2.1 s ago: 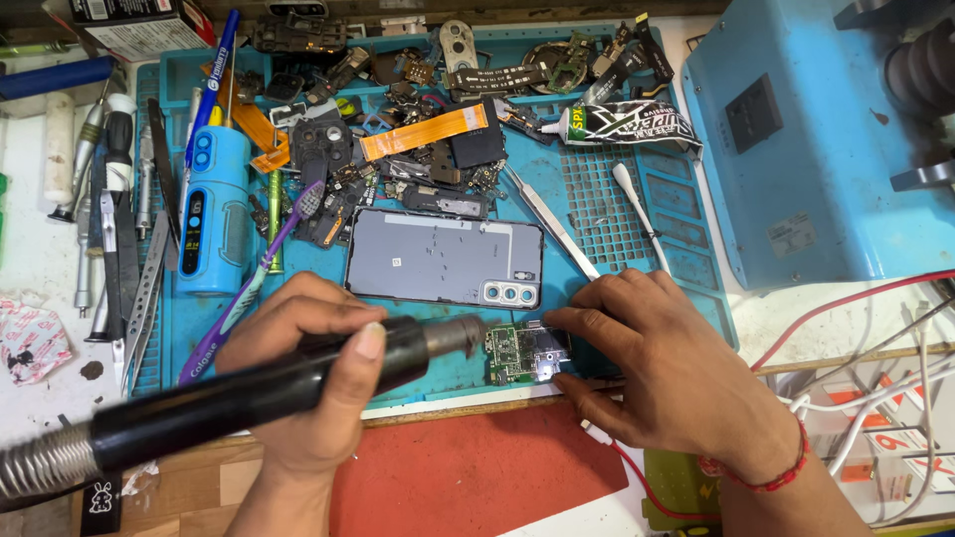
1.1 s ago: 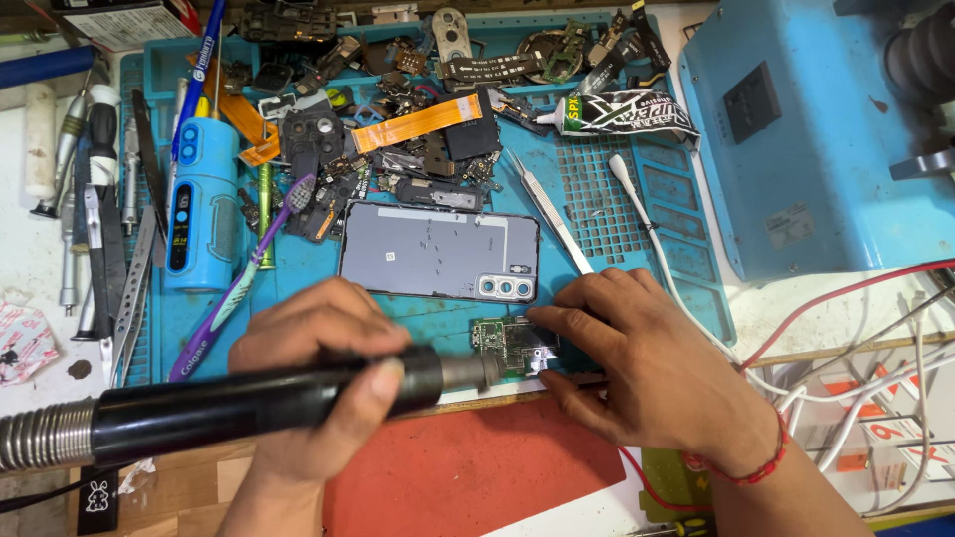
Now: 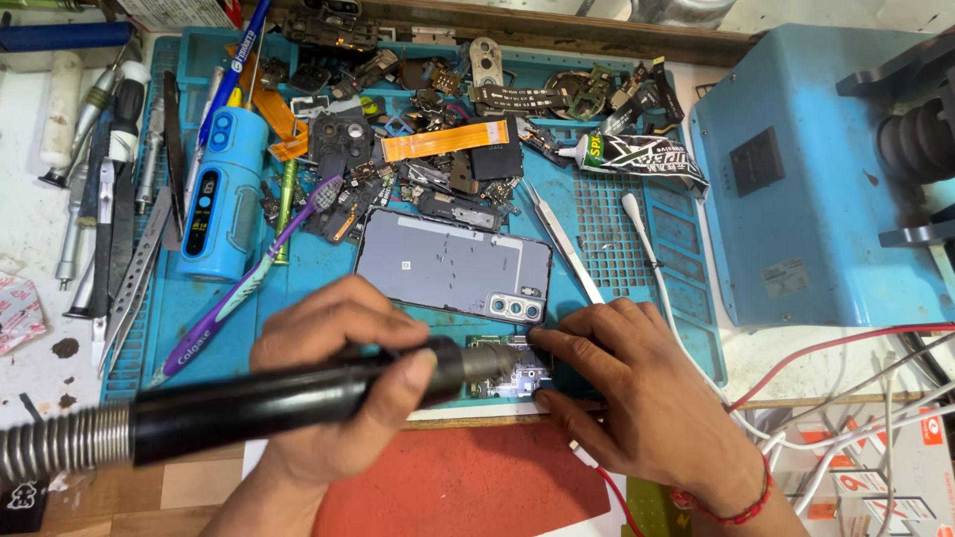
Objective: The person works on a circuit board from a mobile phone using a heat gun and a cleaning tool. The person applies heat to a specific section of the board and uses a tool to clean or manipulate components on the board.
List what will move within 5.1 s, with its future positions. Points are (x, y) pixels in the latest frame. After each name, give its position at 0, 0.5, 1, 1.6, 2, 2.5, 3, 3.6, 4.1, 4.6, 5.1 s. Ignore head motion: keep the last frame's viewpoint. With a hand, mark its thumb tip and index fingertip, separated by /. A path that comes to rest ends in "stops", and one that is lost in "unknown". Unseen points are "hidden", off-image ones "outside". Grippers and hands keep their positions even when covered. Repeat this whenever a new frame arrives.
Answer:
left hand: (426, 373)/(409, 352) (423, 384)/(411, 355) (423, 363)/(411, 340) (406, 342)/(397, 333) (428, 367)/(414, 346) (422, 368)/(408, 347) (420, 344)/(401, 325) (424, 367)/(410, 349) (428, 368)/(412, 342) (417, 377)/(407, 356) (417, 376)/(405, 351)
right hand: (549, 401)/(538, 336) (558, 387)/(545, 335) (556, 381)/(542, 334) (550, 386)/(537, 337) (553, 389)/(541, 339) (546, 393)/(536, 341) (555, 386)/(543, 336) (551, 390)/(539, 339) stops

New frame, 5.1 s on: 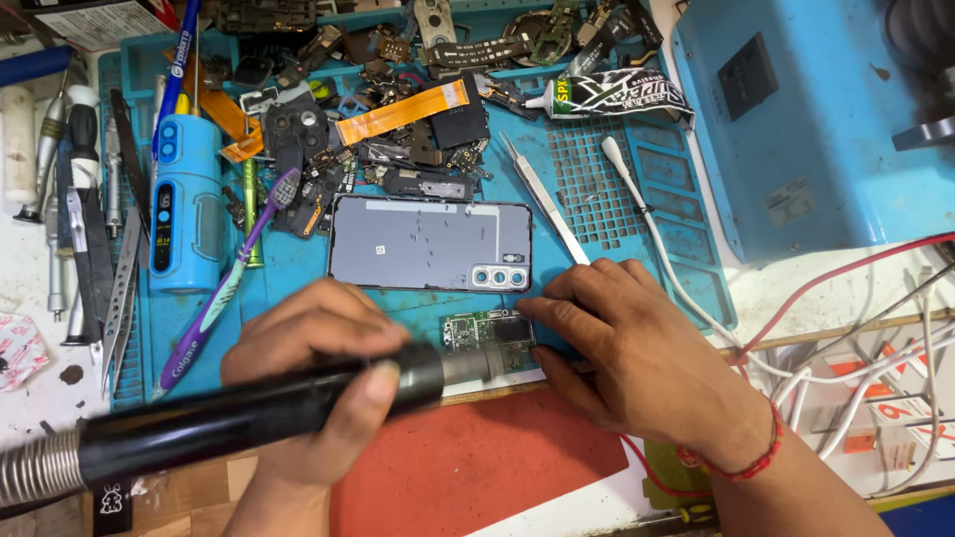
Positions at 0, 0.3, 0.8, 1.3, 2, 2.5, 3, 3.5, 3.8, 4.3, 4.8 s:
black hot air gun with metal nozzle: (266, 412) (259, 395) (255, 383) (270, 406) (269, 398) (260, 388) (254, 394) (255, 408) (265, 403) (260, 395) (247, 401)
left hand: (388, 358)/(381, 334) (383, 338)/(369, 331) (378, 346)/(375, 328) (392, 369)/(388, 342) (388, 342)/(379, 325) (381, 337)/(375, 328) (381, 354)/(376, 332) (383, 369)/(379, 341) (390, 362)/(383, 334) (376, 354)/(375, 337) (380, 345)/(370, 336)

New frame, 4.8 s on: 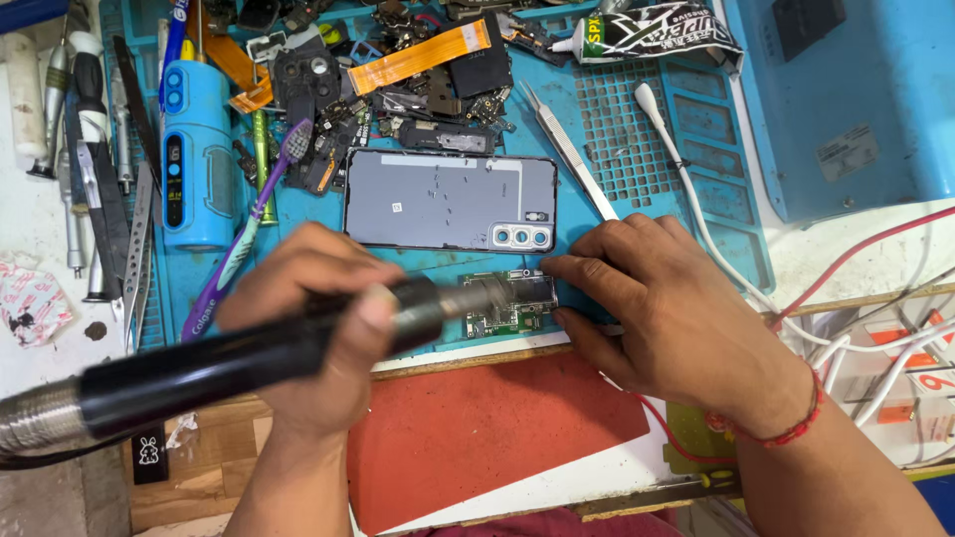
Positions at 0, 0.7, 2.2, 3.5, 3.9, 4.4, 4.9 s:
black hot air gun with metal nozzle: (264, 355) (270, 363) (279, 369) (297, 348) stops
left hand: (400, 300)/(389, 292) (413, 309)/(396, 299) (403, 335)/(399, 306) (400, 307)/(393, 293) (403, 324)/(401, 305) (396, 329)/(396, 306) (406, 334)/(405, 314)

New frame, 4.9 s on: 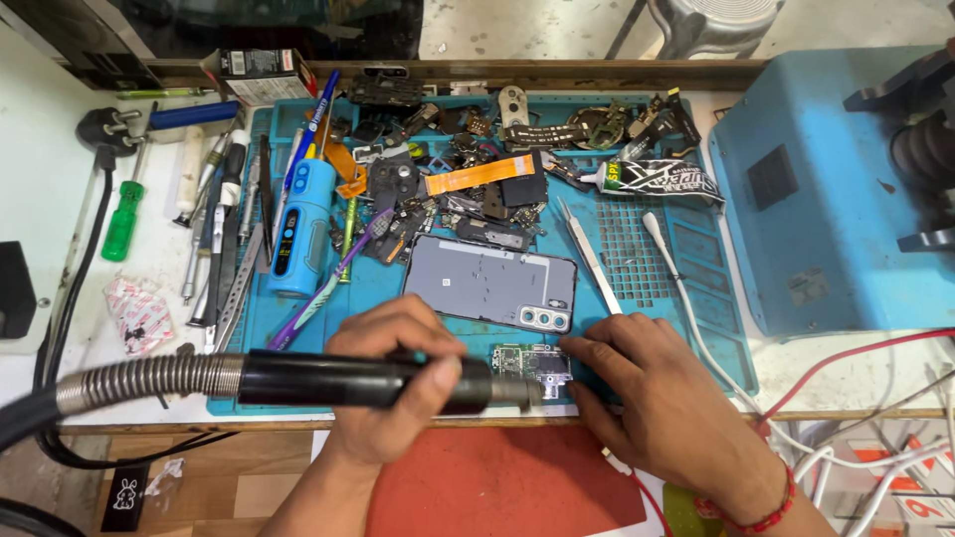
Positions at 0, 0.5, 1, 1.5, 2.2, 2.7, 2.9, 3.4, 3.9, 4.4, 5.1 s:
black hot air gun with metal nozzle: (363, 382) (352, 362) (346, 374) (339, 373) (344, 384) (345, 383) (330, 380) (354, 392) (344, 381) (341, 381) (355, 393)
left hand: (454, 376)/(450, 362) (445, 344)/(440, 334) (443, 350)/(437, 341) (448, 364)/(441, 351) (441, 367)/(438, 353) (446, 369)/(439, 354) (431, 355)/(426, 342) (462, 364)/(448, 348) (445, 345)/(433, 330) (444, 347)/(434, 337) (458, 368)/(446, 346)

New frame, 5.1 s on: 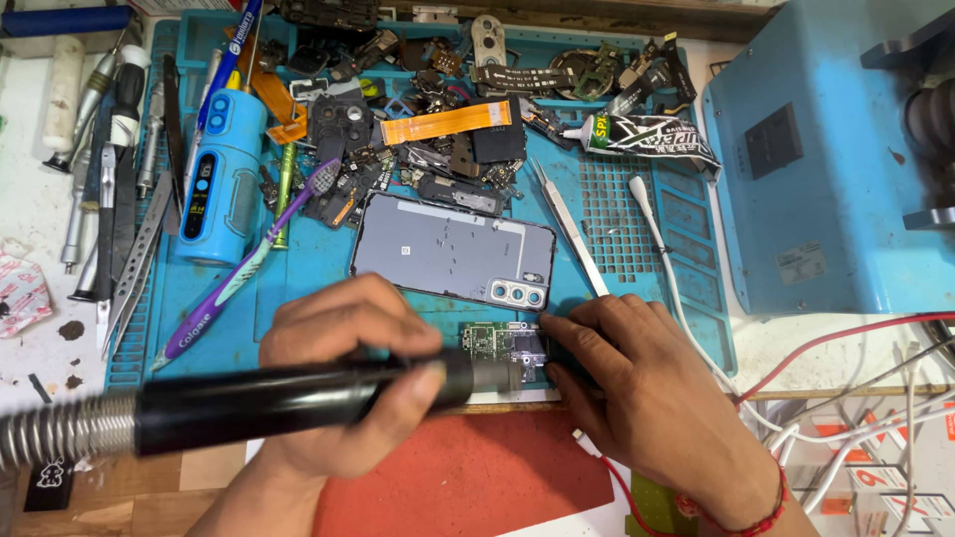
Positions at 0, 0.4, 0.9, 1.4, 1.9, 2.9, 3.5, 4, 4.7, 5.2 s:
black hot air gun with metal nozzle: (303, 400) (279, 376) (270, 394) (287, 390) (277, 369) (280, 393) (301, 406) (288, 396) (281, 392) (267, 383)
left hand: (429, 366)/(414, 337) (408, 346)/(401, 328) (410, 348)/(396, 326) (392, 345)/(376, 329) (396, 324)/(383, 321) (414, 374)/(406, 352) (429, 380)/(420, 357) (419, 351)/(400, 333) (413, 345)/(394, 331) (402, 336)/(387, 335)

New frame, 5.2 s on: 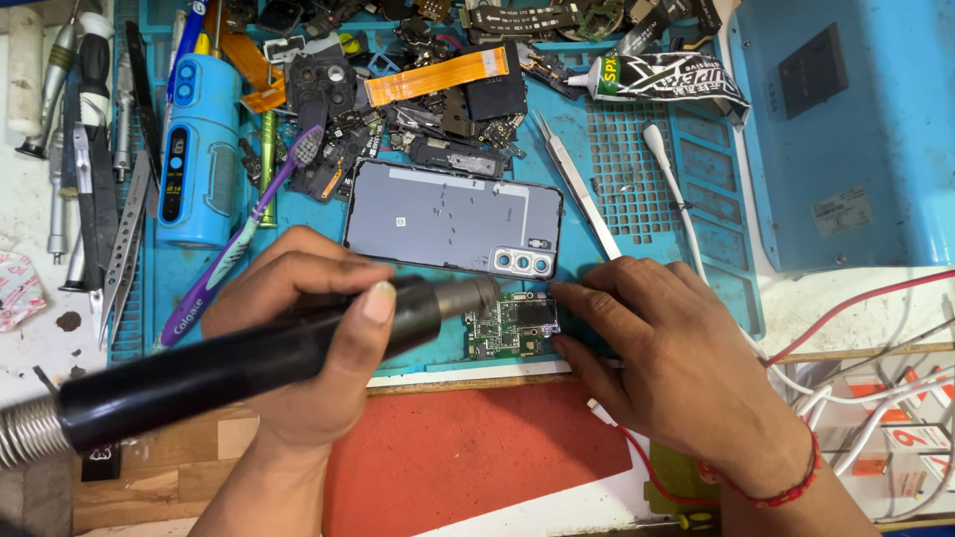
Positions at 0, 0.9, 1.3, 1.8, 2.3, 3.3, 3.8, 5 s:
black hot air gun with metal nozzle: (254, 364) (262, 372) (273, 395) (291, 399) (260, 366) (261, 361) (275, 388) (276, 385)
left hand: (392, 309)/(381, 308) (403, 316)/(389, 303) (412, 345)/(403, 314) (427, 354)/(413, 322) (396, 321)/(381, 303) (388, 329)/(387, 310) (405, 351)/(399, 321) (401, 345)/(392, 318)

